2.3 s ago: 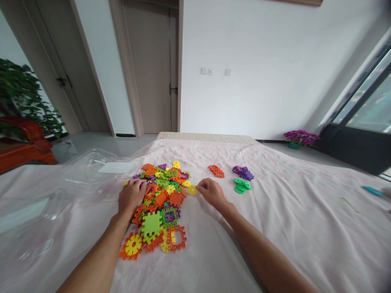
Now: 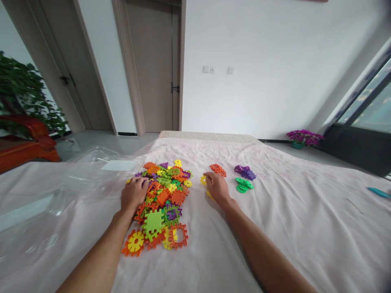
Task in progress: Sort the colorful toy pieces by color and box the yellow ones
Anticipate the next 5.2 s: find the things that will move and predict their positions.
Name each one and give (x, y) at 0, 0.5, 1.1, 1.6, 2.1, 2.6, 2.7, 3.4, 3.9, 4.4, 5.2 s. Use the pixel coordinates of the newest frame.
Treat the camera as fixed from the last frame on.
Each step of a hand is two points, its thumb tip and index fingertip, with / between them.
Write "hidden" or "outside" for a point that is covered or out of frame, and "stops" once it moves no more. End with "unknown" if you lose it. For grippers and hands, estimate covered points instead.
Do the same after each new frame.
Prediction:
yellow flower disc: (204, 181) hidden hidden (214, 185) (214, 185) (214, 185) (214, 185) hidden hidden hidden hidden
orange toothed square tile: (178, 198) (178, 198) (185, 180) (219, 169) stops
yellow flower disc: hidden hidden (179, 195) (179, 195) (179, 195) (179, 195) (179, 196) (213, 181) (213, 184) (213, 184) hidden
green flower disc: hidden hidden hidden hidden hidden hidden hidden (179, 195) (179, 195) (179, 195) (192, 184)
right hand: (208, 178)/(203, 176) (198, 189)/(193, 184) (195, 183)/(192, 180) (224, 176)/(221, 173) (222, 175)/(219, 172) (184, 200)/(179, 194) (183, 198)/(179, 195) (217, 177)/(214, 175) (209, 180)/(205, 179) (181, 200)/(179, 196) (195, 184)/(192, 182)

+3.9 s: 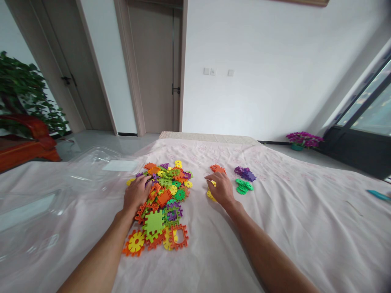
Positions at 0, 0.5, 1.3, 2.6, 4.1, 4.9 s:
green flower disc: (180, 195) (179, 196) (192, 185) (210, 187) stops
lime green square frame: hidden hidden (181, 195) (181, 192) (273, 183) (272, 184)
right hand: (209, 182)/(205, 180) (182, 201)/(180, 197) (196, 185)/(192, 183) (187, 193)/(185, 191) (271, 182)/(276, 176) (188, 194)/(189, 192)

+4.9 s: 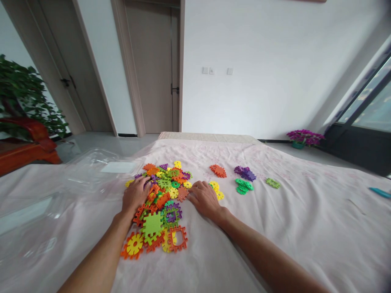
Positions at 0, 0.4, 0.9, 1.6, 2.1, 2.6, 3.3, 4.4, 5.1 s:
orange round gear: (183, 194) (182, 193) (190, 187) (202, 190) (199, 183) (210, 176) (221, 167) (221, 167) hidden
orange round gear: hidden hidden hidden (187, 181) (187, 181) (187, 181) (187, 181) (189, 180) (220, 167)
right hand: (187, 195)/(188, 193) (188, 196)/(188, 194) (198, 188)/(195, 185) (204, 184)/(203, 186) (200, 181)/(200, 182) unknown

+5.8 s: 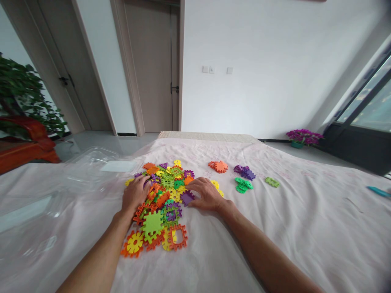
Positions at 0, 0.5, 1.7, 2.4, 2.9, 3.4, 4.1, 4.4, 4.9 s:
green flower disc: (208, 187) (208, 187) (208, 187) (208, 187) (210, 182) (239, 179) (255, 187) stops
purple toothed square tile: (187, 197) (194, 188) (246, 172) stops
right hand: (187, 205)/(185, 190) (195, 190)/(191, 191) (250, 173)/(251, 171) (215, 180)/(216, 177) (212, 179)/(212, 181) (234, 178)/(236, 176) (211, 192)/(208, 180) (210, 189)/(209, 184) (189, 205)/(185, 194)

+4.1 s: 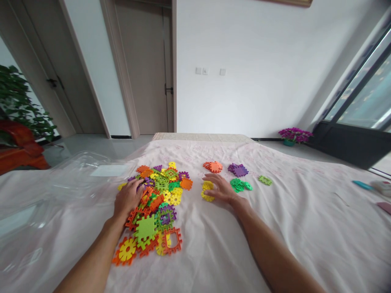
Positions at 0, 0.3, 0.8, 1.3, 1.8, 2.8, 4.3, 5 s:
orange square frame: (172, 241) (172, 241) (172, 241) (172, 241) (172, 241) (194, 211) (194, 211) (195, 206)
lime green square frame: (164, 218) (164, 218) (164, 218) (163, 222) (163, 224) hidden (259, 178) (259, 178)
lime green toothed square tile: (145, 228) (145, 228) (145, 228) (145, 228) (145, 228) (173, 196) hidden hidden
heap of colorful toy pieces: (154, 206) (154, 206) (154, 206) (154, 207) (154, 207) (159, 190) stops
left hand: (142, 185)/(143, 180) (142, 186)/(143, 180) (142, 185)/(143, 180) (142, 185)/(143, 180) (133, 183)/(140, 179) (183, 204)/(171, 181) (147, 182)/(143, 177) (147, 182)/(143, 177)
right hand: (205, 193)/(203, 181) (205, 190)/(204, 185) (183, 207)/(179, 197) (171, 221)/(164, 221) (171, 220)/(164, 219) (189, 186)/(190, 190) (213, 181)/(211, 181) (201, 212)/(197, 209)

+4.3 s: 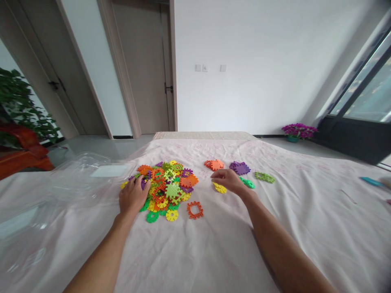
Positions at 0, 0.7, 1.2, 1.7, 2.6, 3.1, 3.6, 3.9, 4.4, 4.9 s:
orange square frame: (195, 210) (195, 205) (217, 166) (216, 166) (215, 166) hidden hidden hidden hidden hidden
orange toothed square tile: (190, 181) (190, 181) (190, 181) (190, 181) (191, 181) (213, 165) (217, 168) stops
orange toothed piece: (185, 182) (185, 182) (185, 182) (185, 182) (185, 182) (185, 182) (185, 182) (185, 182) (188, 182) (209, 164)
right hand: (213, 180)/(212, 180) (202, 211)/(198, 208) (224, 169)/(224, 167) (224, 171)/(221, 164) (196, 184)/(194, 171) (215, 169)/(214, 167) (224, 170)/(222, 163) (210, 174)/(206, 169) (193, 186)/(185, 183) (212, 170)/(207, 165)

